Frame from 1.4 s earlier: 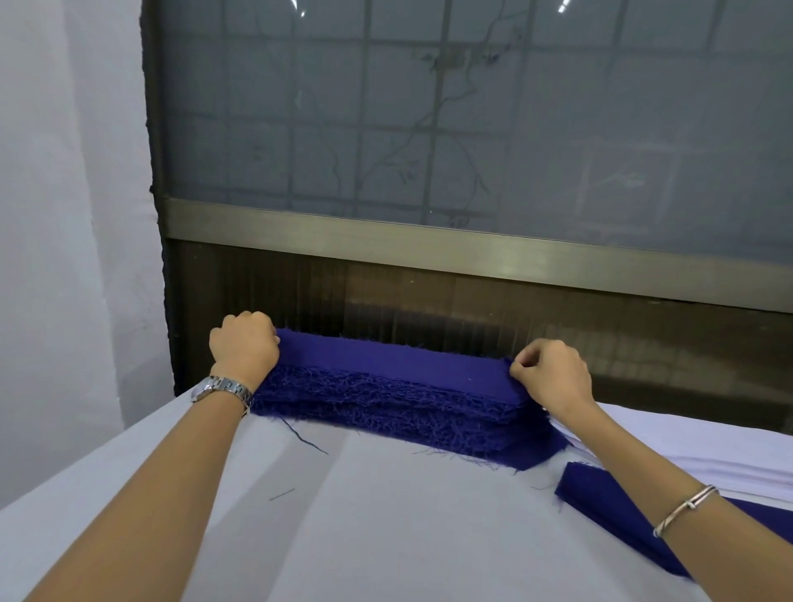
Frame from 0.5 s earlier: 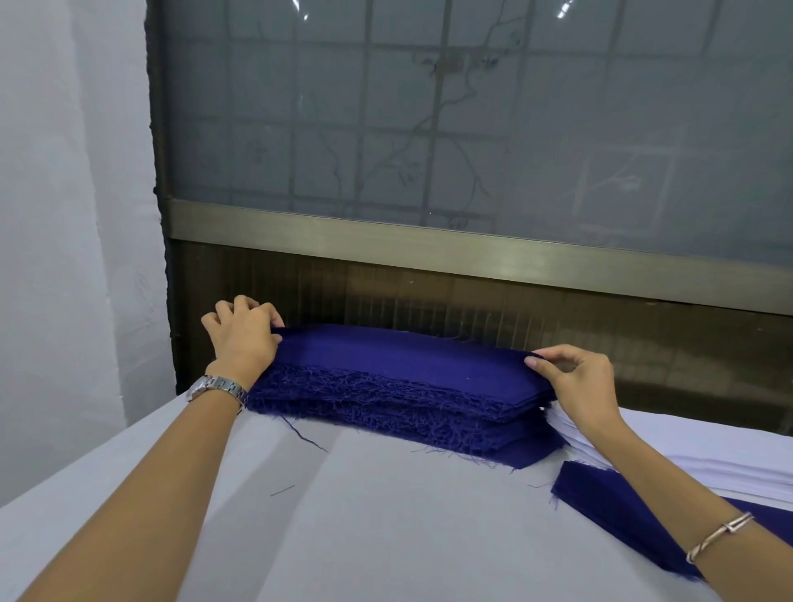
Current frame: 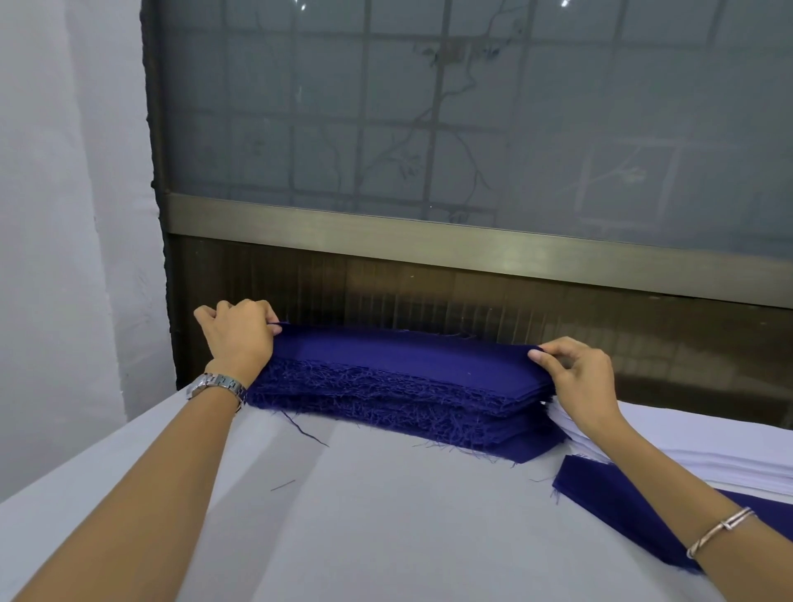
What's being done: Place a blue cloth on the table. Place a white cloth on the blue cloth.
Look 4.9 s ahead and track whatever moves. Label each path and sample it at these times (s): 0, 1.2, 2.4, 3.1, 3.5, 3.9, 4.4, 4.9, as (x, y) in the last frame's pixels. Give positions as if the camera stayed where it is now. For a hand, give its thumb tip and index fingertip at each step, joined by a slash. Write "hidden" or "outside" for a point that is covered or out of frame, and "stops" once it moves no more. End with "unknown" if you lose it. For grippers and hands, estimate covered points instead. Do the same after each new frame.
blue collar-shaped cloth: (403, 354) (596, 501) outside outside stops
left hand: (274, 320)/(275, 324) (417, 406)/(417, 416) (459, 535)/(430, 518) (611, 380)/(593, 371) (573, 391)/(563, 382) (575, 389)/(565, 395) (575, 396)/(576, 373) (574, 395)/(578, 382)
right hand: (534, 353)/(529, 353) outside outside outside outside outside outside outside

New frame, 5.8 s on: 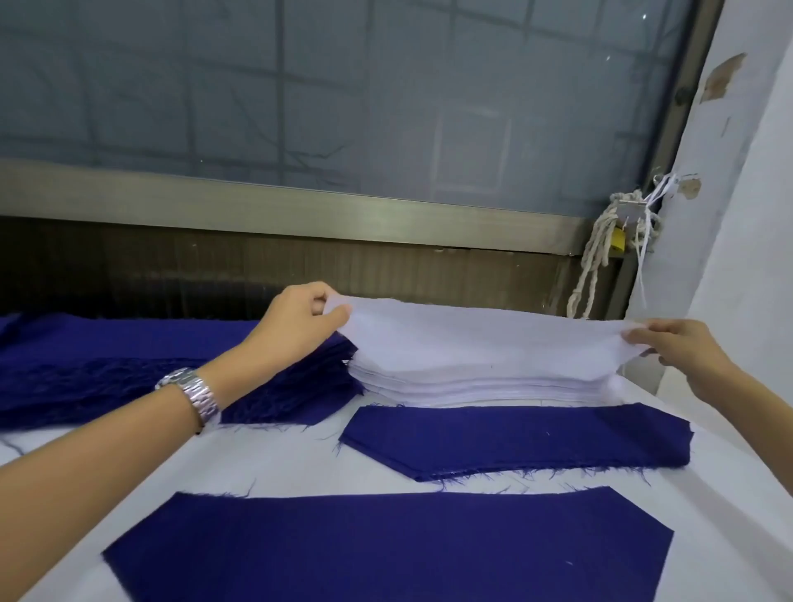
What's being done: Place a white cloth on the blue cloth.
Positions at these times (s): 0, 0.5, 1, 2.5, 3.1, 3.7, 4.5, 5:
white collar-shaped cloth: (483, 340) (420, 473) (412, 544) (398, 540) stops
left hand: (347, 304)/(348, 310) (217, 451)/(166, 472) (183, 514)/(161, 531) (203, 435)/(183, 420) (354, 340)/(381, 334) (380, 344)/(372, 354) (377, 348)/(382, 328) (378, 341)/(376, 337)
right hand: (624, 333)/(624, 335) (600, 443)/(609, 449) (595, 500)/(605, 504) (594, 453)/(620, 461) (607, 350)/(609, 363) (595, 347)/(595, 353) (610, 345)/(608, 346) (609, 338)/(614, 344)

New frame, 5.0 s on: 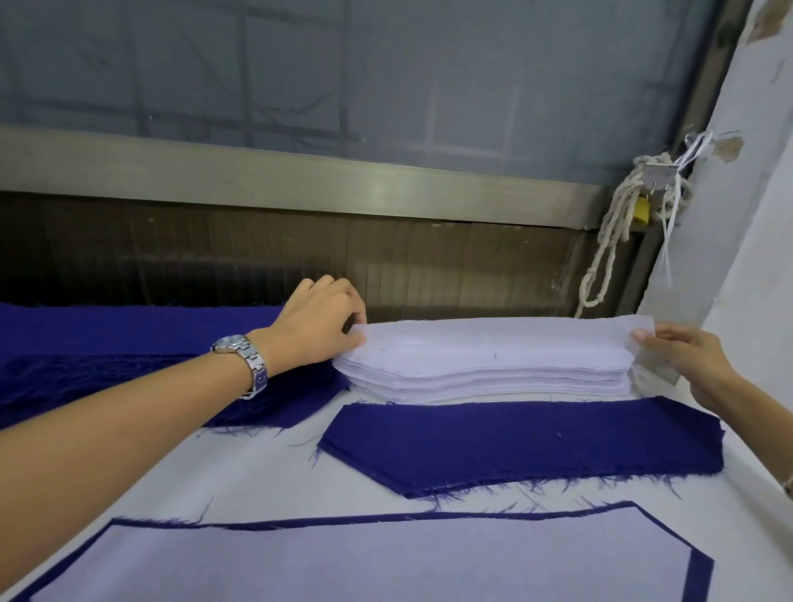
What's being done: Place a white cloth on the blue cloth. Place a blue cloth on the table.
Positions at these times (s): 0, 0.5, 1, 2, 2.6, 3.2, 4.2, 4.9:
white collar-shaped cloth: (496, 344) (497, 327) (421, 449) (405, 553) (407, 549) (415, 537) stops
blue collar-shaped cloth: (130, 330) (130, 330) (130, 330) (130, 330) (130, 330) (130, 330) (144, 326) (143, 319)
left hand: (366, 329)/(365, 325) (328, 277)/(322, 286) (160, 425)/(151, 456) (96, 574)/(69, 583) (111, 560)/(66, 579) outside outside outside
right hand: (629, 323)/(633, 330) (666, 332)/(661, 334) (639, 435)/(675, 445) (637, 511)/(664, 499) (641, 532)/(663, 509) (474, 392)/(486, 408) (310, 310)/(316, 314) (307, 301)/(313, 305)

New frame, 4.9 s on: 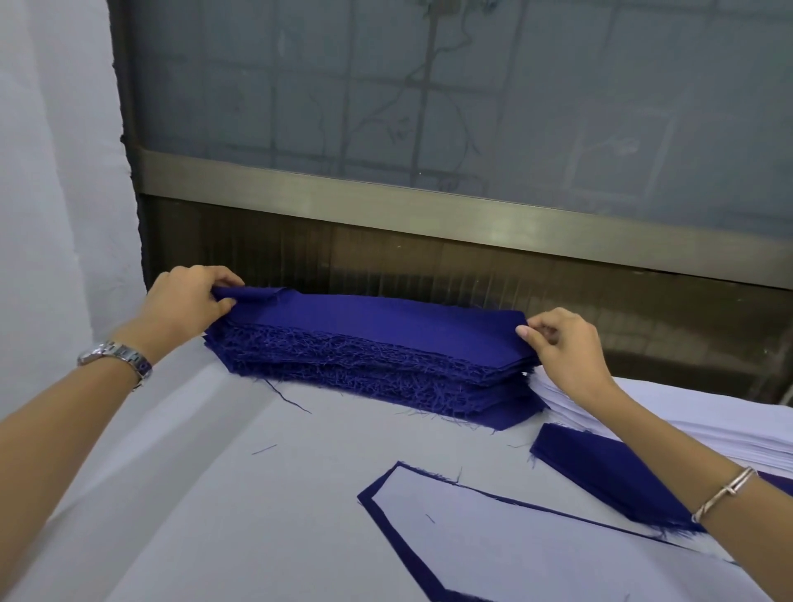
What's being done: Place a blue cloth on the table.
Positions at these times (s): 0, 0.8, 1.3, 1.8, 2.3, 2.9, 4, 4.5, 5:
blue collar-shaped cloth: (378, 320) (487, 320) (643, 489) (635, 584) (633, 591) (636, 588) (642, 590) (679, 503) (756, 488)
left hand: (228, 298)/(237, 283) (306, 244)/(303, 252) (420, 396)/(386, 406) (398, 491)/(388, 499) (396, 492)/(364, 501) (407, 478)/(354, 482) (423, 494)/(392, 494) (462, 441)/(441, 443) (563, 415)/(550, 423)
right hand: (521, 328)/(522, 331) (697, 338)/(687, 345) outside outside outside outside outside outside outside

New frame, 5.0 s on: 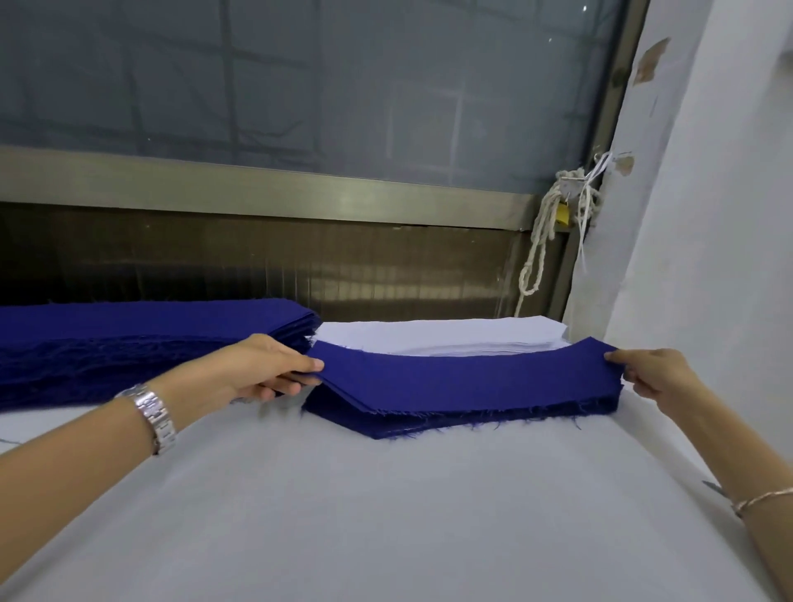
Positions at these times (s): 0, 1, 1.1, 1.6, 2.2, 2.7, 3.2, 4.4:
blue collar-shaped cloth: (465, 384) (464, 395) (463, 395) (457, 396) (447, 391) stops
left hand: (325, 366)/(319, 376) (328, 392)/(317, 406) (328, 393)/(317, 406) (306, 385)/(284, 396) (46, 274)/(36, 278) outside outside outside
right hand: (606, 362)/(615, 370) (603, 378)/(623, 387) (603, 379)/(626, 389) (611, 382)/(624, 385) (427, 322)/(420, 326) (284, 288)/(287, 298) (273, 299)/(283, 308) (269, 295)/(271, 298)

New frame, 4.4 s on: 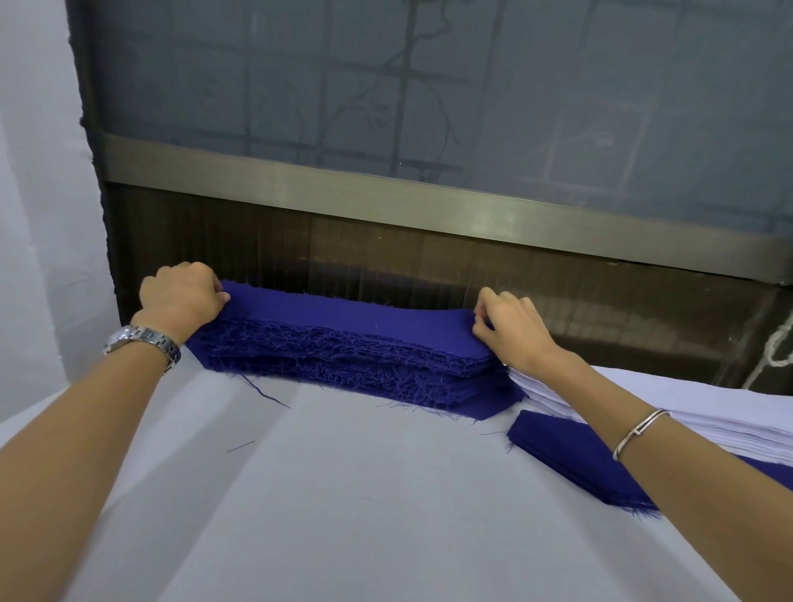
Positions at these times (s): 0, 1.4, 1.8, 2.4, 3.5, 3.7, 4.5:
blue collar-shaped cloth: (351, 318) (370, 315) (366, 310) (467, 346) (573, 552) (572, 551) (560, 556)
left hand: (225, 291)/(216, 288) (227, 301)/(263, 259) (223, 281)/(234, 279) (309, 290)/(317, 296) (399, 479)/(379, 458) (394, 475)/(381, 451) (552, 351)/(538, 348)
right hand: (478, 316)/(479, 319) (497, 334)/(497, 335) (510, 333)/(506, 330) (669, 347)/(661, 344) outside outside outside

